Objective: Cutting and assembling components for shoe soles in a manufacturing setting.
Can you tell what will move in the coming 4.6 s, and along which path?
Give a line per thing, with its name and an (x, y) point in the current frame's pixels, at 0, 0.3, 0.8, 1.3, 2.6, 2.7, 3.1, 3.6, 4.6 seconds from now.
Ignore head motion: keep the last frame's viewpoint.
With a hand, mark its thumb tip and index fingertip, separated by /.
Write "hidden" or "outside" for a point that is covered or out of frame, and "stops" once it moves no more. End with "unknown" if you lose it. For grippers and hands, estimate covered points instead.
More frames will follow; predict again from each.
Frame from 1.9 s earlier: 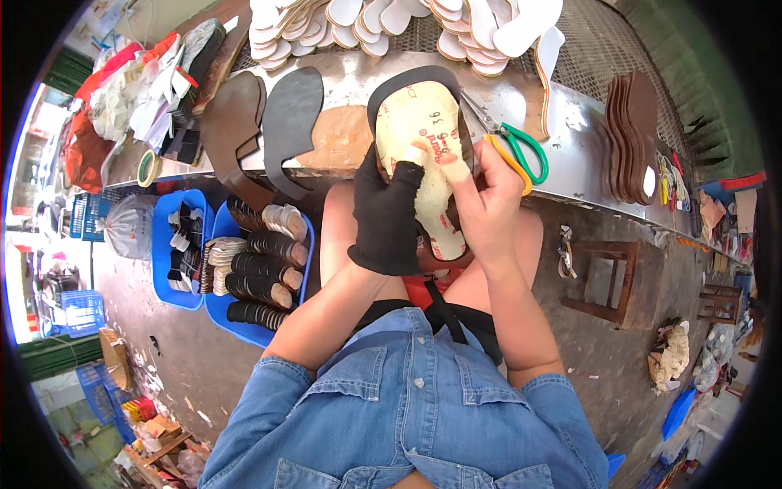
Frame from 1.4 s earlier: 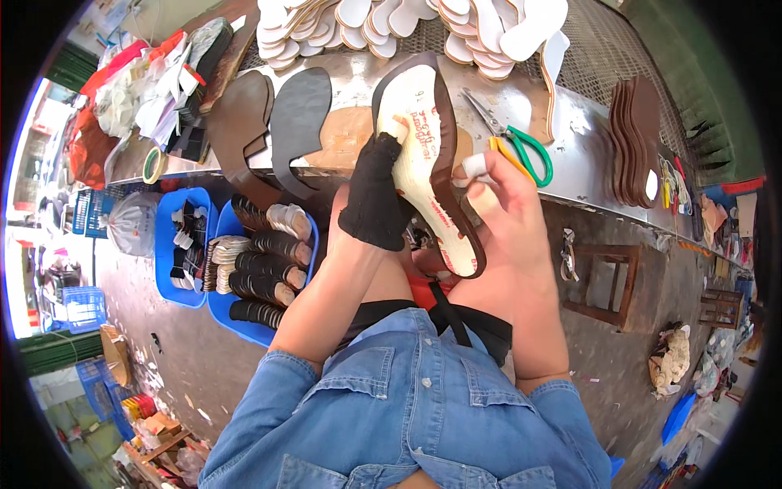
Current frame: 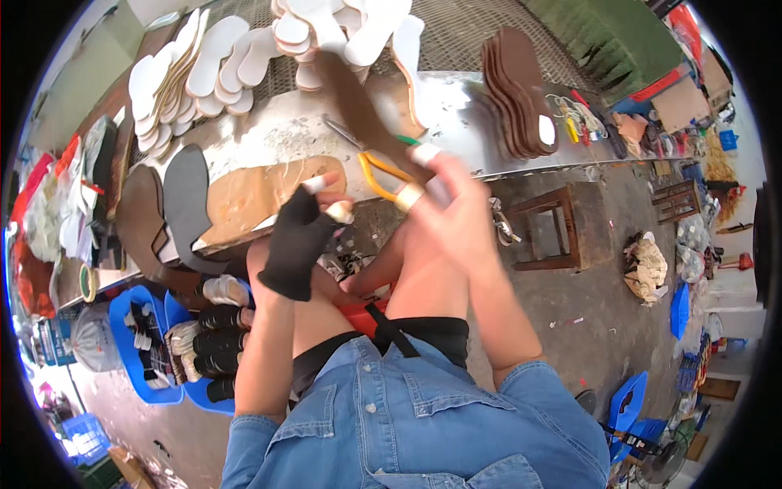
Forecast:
insole covered in brown leather: (367, 120) (524, 76) (529, 83) stops
stack of dark grey leather pieces: (187, 202) (187, 202) (182, 196) (186, 191) (299, 198) (308, 182) (289, 187) (300, 177) (200, 196)
grey-backed brown leather piece: hidden hidden hidden hidden hidden hidden (296, 186) (313, 174) (365, 170)
white insole with printed cream underside: (409, 67) (409, 67) (409, 67) (405, 55) (422, 106) stops
left hand: (342, 204)/(336, 181) (309, 222)/(314, 207) (179, 205)/(161, 203) (216, 248)/(195, 213) (267, 224)/(266, 217) (289, 226)/(274, 216) (315, 235)/(303, 223) (326, 256)/(302, 228) (294, 225)/(266, 181)
right hand: (403, 195)/(418, 154) (526, 106)/(550, 95) (398, 176)/(397, 161) (415, 92)/(438, 73) (340, 209)/(349, 173) (332, 220)/(334, 191) (329, 227)/(326, 204) (331, 226)/(326, 209) (369, 207)/(369, 195)

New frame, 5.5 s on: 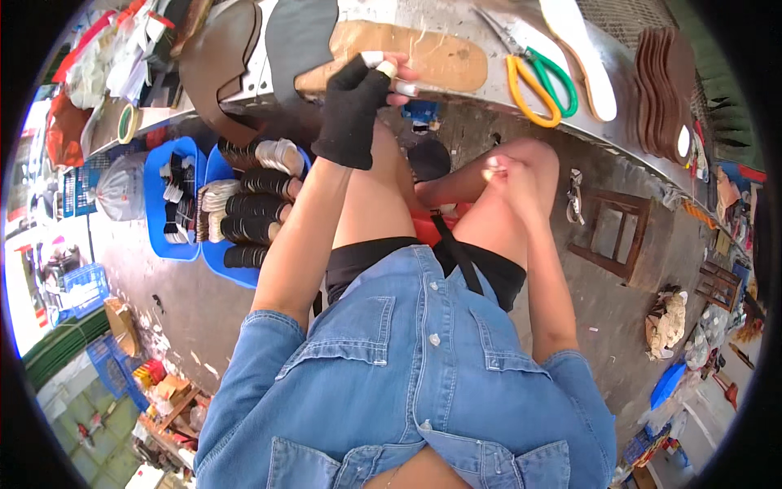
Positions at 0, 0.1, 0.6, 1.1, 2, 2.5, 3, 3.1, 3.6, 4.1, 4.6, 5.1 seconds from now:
grey-backed brown leather piece: (429, 159) hidden hidden hidden hidden hidden hidden hidden hidden (440, 153) (476, 137) (449, 89)
left hand: (389, 65)/(400, 60) (372, 63)/(380, 59) (398, 52)/(393, 30) (384, 57)/(375, 44) (403, 66)/(384, 48) (405, 68)/(388, 50) (407, 61)/(388, 45) (409, 63)/(389, 47) (396, 63)/(384, 41) (373, 54)/(374, 33) (450, 173)/(460, 123) (423, 86)/(424, 72)
right hand: (485, 173)/(488, 170) (467, 162)/(474, 157) (411, 198)/(415, 192) (432, 201)/(434, 197) (403, 89)/(405, 91) (356, 85)/(355, 88) (342, 74)/(337, 77) (335, 69)/(329, 72) (393, 93)/(383, 95) (456, 164)/(447, 164) (508, 180)/(473, 157) (578, 65)/(587, 50)

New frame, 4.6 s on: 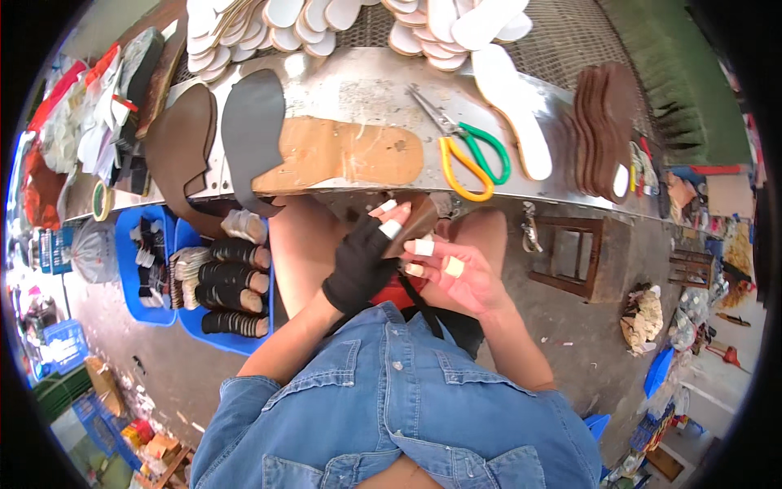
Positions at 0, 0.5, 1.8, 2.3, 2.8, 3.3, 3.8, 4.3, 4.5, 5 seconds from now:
grey-backed brown leather piece: (415, 222) (385, 196) (365, 166) (342, 188) (365, 189) (364, 148) (384, 134) (339, 145) (333, 148) (440, 158)
white insole with printed cream underside: (512, 108) (512, 93) (522, 141) (522, 141) (535, 162) (403, 231) (396, 230) (402, 160) (395, 160) (388, 174)
left hand: (396, 256)/(400, 214) (360, 204)/(362, 180) (315, 150)/(349, 140) (280, 172)/(312, 158) (317, 175)/(337, 155) (326, 174)/(360, 156) (343, 187)/(371, 173) (357, 197)/(376, 162) (357, 207)/(377, 177) (365, 195)/(372, 177)
right hand: (443, 266)/(413, 245) (514, 125)/(524, 106) (392, 245)/(388, 226) (496, 175)/(518, 154) (551, 174)/(546, 147) (420, 275)/(414, 233) (413, 255)/(405, 218) (448, 225)/(432, 226) (438, 224)/(424, 225) (466, 222)/(451, 170)

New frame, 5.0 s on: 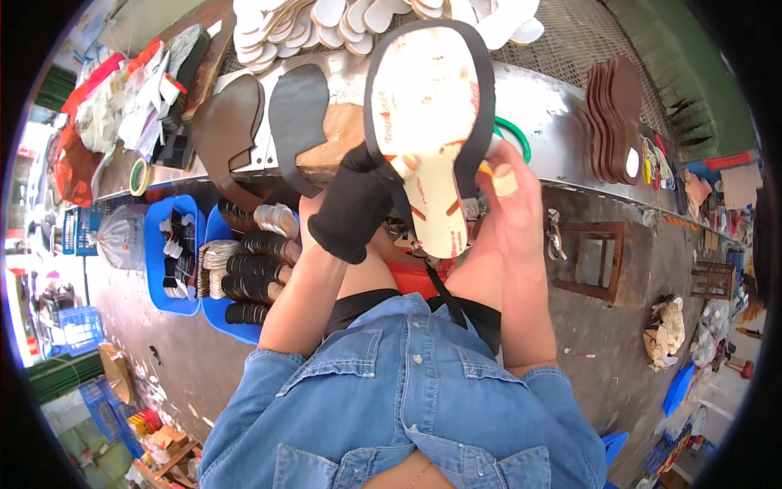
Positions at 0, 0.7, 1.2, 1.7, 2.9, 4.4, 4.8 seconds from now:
grey-backed brown leather piece: (470, 122) (437, 117) (442, 127) (508, 148) (430, 153) (441, 243) (459, 252)
white insole with printed cream underside: (428, 134) (472, 144) (469, 148) (457, 156) (436, 176) (436, 189) (445, 216)
left hand: (408, 151)/(413, 141) (427, 184)/(411, 180) (443, 191)/(421, 179) (410, 138)/(421, 124) (407, 148)/(387, 70) (433, 198)/(438, 111) (425, 247)/(452, 147)
right hand: (493, 169)/(479, 134) (489, 173)/(482, 139) (482, 166)/(474, 136) (466, 174)/(462, 141) (491, 184)/(490, 167) (536, 145)/(553, 125) (550, 148)/(559, 121)

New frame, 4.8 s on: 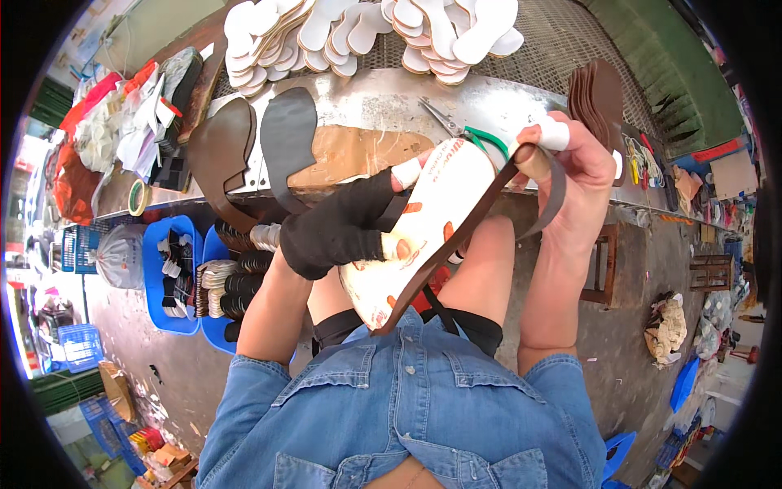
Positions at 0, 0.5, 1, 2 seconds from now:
grey-backed brown leather piece: (434, 263) (427, 161) (385, 71) (428, 171)
white insole with printed cream underside: (422, 230) (415, 143) (382, 114) (399, 173)
left hand: (401, 259)/(428, 163) (388, 112)/(408, 58) (374, 130)/(390, 117) (373, 181)/(396, 174)
right hand: (516, 158)/(523, 132) (499, 133)/(506, 117) (484, 172)/(487, 156) (466, 171)/(461, 135)

